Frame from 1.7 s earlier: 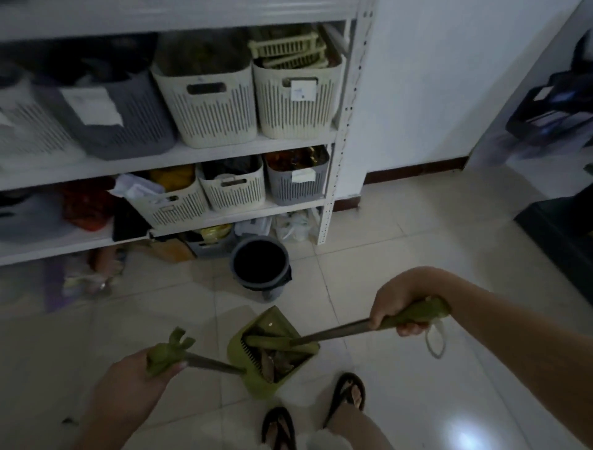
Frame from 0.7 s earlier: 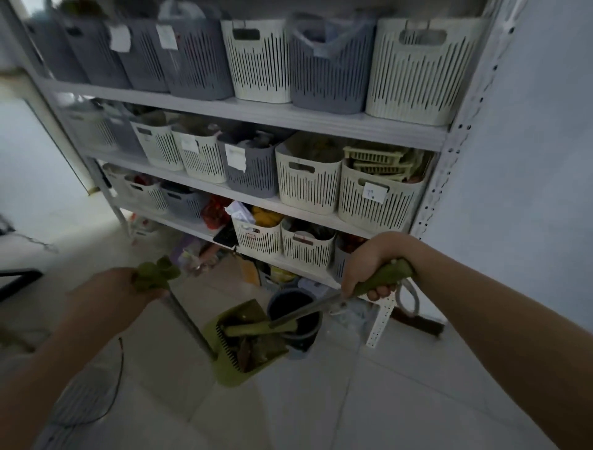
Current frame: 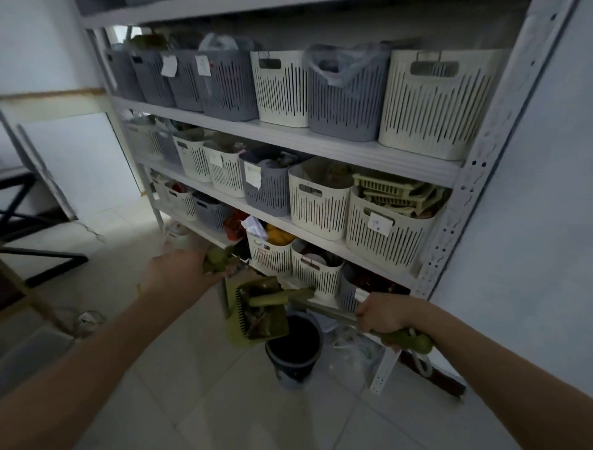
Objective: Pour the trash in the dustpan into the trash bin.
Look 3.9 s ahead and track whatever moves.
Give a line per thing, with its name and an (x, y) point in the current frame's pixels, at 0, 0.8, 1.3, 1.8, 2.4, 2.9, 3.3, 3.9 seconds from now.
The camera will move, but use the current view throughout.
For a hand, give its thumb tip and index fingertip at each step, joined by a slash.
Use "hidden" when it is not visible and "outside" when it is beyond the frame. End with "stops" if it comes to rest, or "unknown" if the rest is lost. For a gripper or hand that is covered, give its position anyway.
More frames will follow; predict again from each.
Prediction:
green long-handled dustpan: (237, 311) (313, 309) (320, 314) (309, 312) (307, 307) (310, 314) (311, 311) (310, 317)
green broom with hanging loop: (332, 314) (419, 355) (416, 369) (412, 378) (420, 368) (407, 375) (413, 390) (413, 389)
brown cardboard scrap: hidden hidden hidden (306, 369) (314, 417) stops
pile of swept trash scraps: (261, 320) (303, 299) (312, 309) (306, 316) (303, 308) (308, 332) (308, 313) hidden
left hand: (230, 267)/(210, 265) (316, 278)/(297, 265) (333, 281)/(313, 262) (324, 280)/(305, 263) (325, 282)/(308, 263) (330, 294)/(317, 272) (322, 292)/(308, 272) (326, 292)/(315, 278)
right hand: (360, 326)/(363, 327) (441, 377)/(447, 381) (433, 400)/(442, 411) (434, 417)/(428, 418) (446, 392)/(442, 402) (418, 406)/(437, 413) (423, 418)/(435, 428) (433, 421)/(430, 427)

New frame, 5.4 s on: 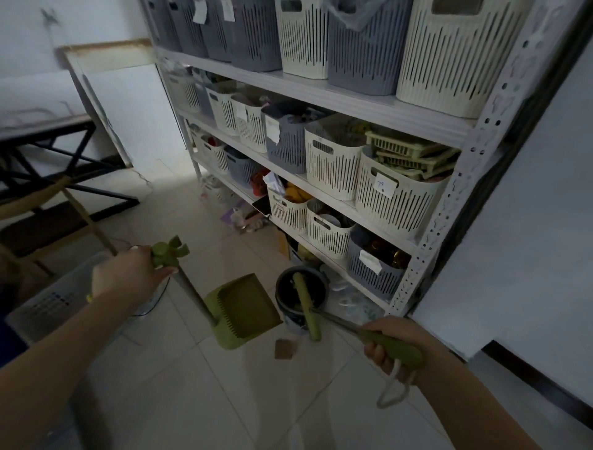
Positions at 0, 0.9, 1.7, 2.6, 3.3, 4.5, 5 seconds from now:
green long-handled dustpan: (224, 317) (238, 331) (199, 386) (203, 410) (201, 403) (204, 407) (192, 361)
green broom with hanging loop: (347, 326) (341, 389) (301, 383) (265, 384) (250, 414) (281, 446) outside
brown cardboard scrap: (285, 349) hidden hidden hidden (229, 393) (229, 390) (208, 339)
left hand: (176, 263)/(148, 263) (204, 282)/(180, 280) (162, 354)/(140, 364) (181, 412)/(163, 431) (179, 410)/(165, 427) (163, 386)/(146, 402) (155, 352)/(141, 369)
right hand: (365, 332)/(368, 337) (368, 398)/(368, 411) (316, 394)/(316, 394) (280, 381)/(279, 388) (271, 406)/(269, 409) (313, 437)/(306, 449) (295, 447)/outside

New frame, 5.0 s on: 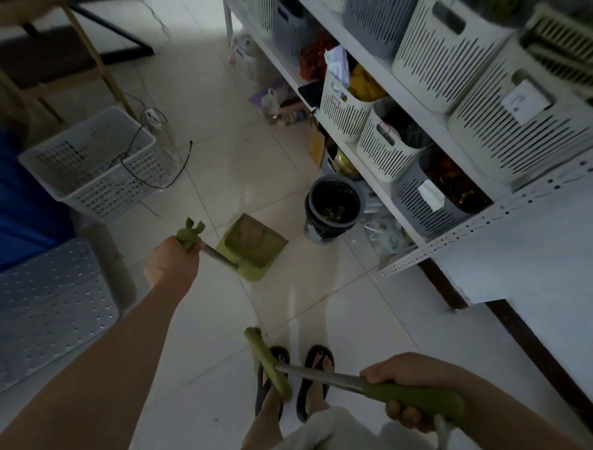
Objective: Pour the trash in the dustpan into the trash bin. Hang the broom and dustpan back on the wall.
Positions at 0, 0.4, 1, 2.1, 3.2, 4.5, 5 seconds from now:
green long-handled dustpan: (237, 257) (232, 219) (236, 212) (361, 132) (411, 124) (358, 348) outside
green broom with hanging loop: (338, 380) (334, 357) (390, 283) (530, 246) (558, 298) outside hidden
brown cardboard scrap: (250, 236) (250, 195) (264, 189) (399, 159) hidden hidden hidden
left hand: (200, 239)/(184, 253) (177, 198)/(161, 212) (161, 171)/(136, 185) (335, 81)/(321, 54) (424, 58)/(421, 38) (464, 239)/(441, 197) unknown
right hand: (369, 381)/(363, 393) (353, 371)/(351, 381) (416, 302)/(424, 312) (550, 306)/(536, 308) (581, 357)/(571, 366) outside unknown

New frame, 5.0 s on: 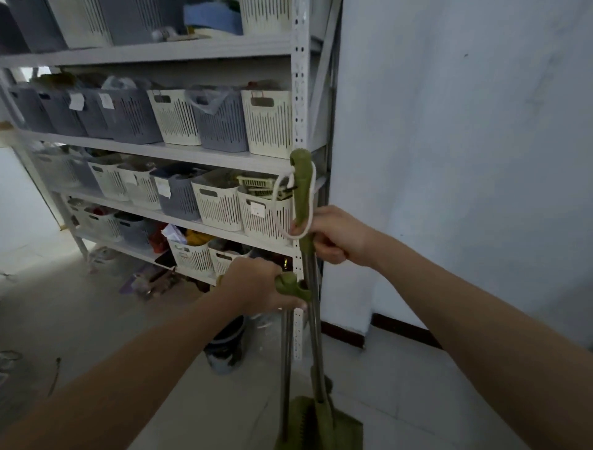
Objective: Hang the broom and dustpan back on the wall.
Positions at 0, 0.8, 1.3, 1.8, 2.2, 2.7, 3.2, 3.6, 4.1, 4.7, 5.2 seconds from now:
green long-handled dustpan: (285, 390) outside (432, 444) (403, 359) (422, 281) (474, 221) (469, 191) (461, 171) (457, 149) (447, 140) (438, 142)
green broom with hanging loop: (312, 302) (514, 400) (524, 382) (453, 307) (461, 246) (495, 191) (490, 169) (478, 156) (467, 131) (462, 120) (455, 118)
left hand: (307, 304)/(274, 286) (511, 367)/(424, 322) (532, 344)/(442, 305) (476, 286)/(408, 259) (482, 226)/(424, 210) (509, 183)/(457, 178) (499, 163)/(464, 155) (484, 151)/(456, 144) (472, 131)/(449, 128) (461, 125)/(442, 120) (452, 133)/(433, 126)
right hand: (293, 230)/(286, 242) (507, 237)/(532, 255) (549, 221)/(524, 205) outside outside outside (576, 132)/(568, 135) (534, 109)/(528, 111) (488, 87)/(498, 57) (464, 85)/(470, 80) (480, 46)/(480, 47)

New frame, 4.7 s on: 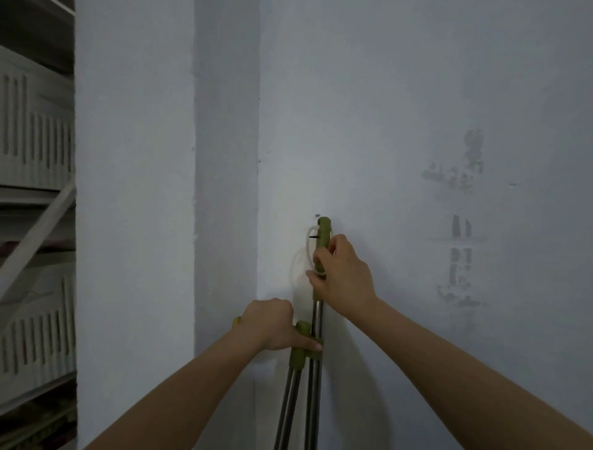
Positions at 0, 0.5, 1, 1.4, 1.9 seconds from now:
green long-handled dustpan: (292, 385) (282, 382) (287, 388) (288, 392) (289, 400)
green broom with hanging loop: (317, 339) (304, 334) (306, 342) (305, 344) (304, 350)
left hand: (321, 346)/(282, 333) (310, 359)/(274, 341) (312, 383)/(276, 361) (311, 388)/(279, 368) (311, 396)/(284, 376)
right hand: (307, 269)/(321, 260) (321, 205)/(320, 207) (314, 212)/(324, 208) (316, 217)/(315, 210) (323, 213)/(316, 210)

